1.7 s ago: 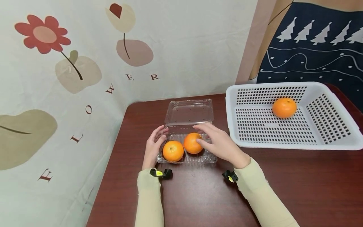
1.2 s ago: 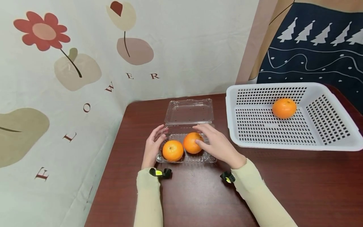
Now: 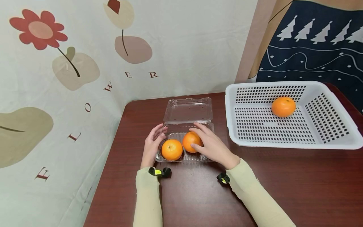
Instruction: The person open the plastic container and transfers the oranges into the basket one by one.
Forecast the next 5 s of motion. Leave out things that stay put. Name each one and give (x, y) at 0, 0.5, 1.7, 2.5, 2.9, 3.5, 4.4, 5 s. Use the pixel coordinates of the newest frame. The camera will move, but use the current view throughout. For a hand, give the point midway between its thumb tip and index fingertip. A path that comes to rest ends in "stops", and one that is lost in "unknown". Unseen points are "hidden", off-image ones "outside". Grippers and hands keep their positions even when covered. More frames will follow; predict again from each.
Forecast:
right hand: (185, 137) (185, 139) (184, 141) (184, 141) (183, 140) (183, 140) (183, 145) (183, 146)

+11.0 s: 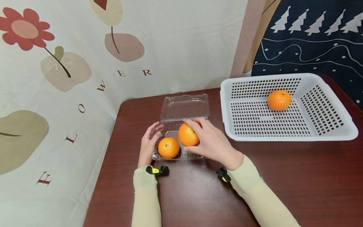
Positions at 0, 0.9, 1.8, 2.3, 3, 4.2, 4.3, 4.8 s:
orange: (189, 134) (194, 130) (197, 125) (201, 122) (208, 118) (216, 114) (217, 113) (225, 111)
right hand: (179, 136) (186, 132) (190, 128) (193, 125) (201, 121) (207, 116) (208, 116) (216, 113)

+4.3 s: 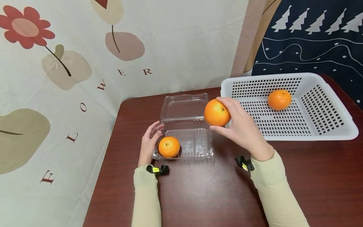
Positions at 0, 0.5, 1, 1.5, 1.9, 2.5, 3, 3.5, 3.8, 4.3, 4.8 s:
orange: (217, 113) (225, 111) (229, 110) (232, 111) (234, 111) (238, 111) (243, 109) (252, 108) (256, 107) (256, 104) (256, 102)
right hand: (208, 115) (217, 113) (221, 111) (225, 113) (226, 113) (230, 113) (237, 110) (246, 109) (250, 109) (250, 106) (248, 104)

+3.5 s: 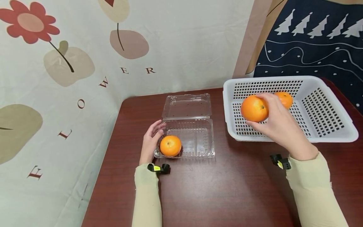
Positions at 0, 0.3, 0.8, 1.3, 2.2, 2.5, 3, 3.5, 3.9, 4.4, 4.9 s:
orange: (255, 108) (259, 108) (259, 105) (259, 102) (258, 101) (258, 102) (259, 102) (258, 102) (259, 100) stops
right hand: (249, 110) (253, 110) (253, 106) (251, 104) (249, 103) (250, 105) (250, 103) (249, 103) (250, 102) (250, 101) (250, 99)

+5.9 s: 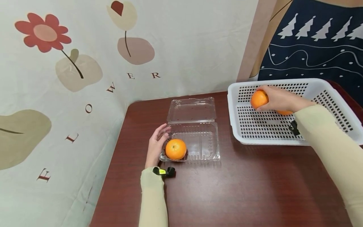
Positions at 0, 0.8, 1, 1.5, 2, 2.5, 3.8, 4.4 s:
orange: (260, 100) (258, 100) (258, 101) (256, 104) (255, 105) stops
right hand: (252, 100) (251, 100) (250, 102) (249, 104) (248, 106) stops

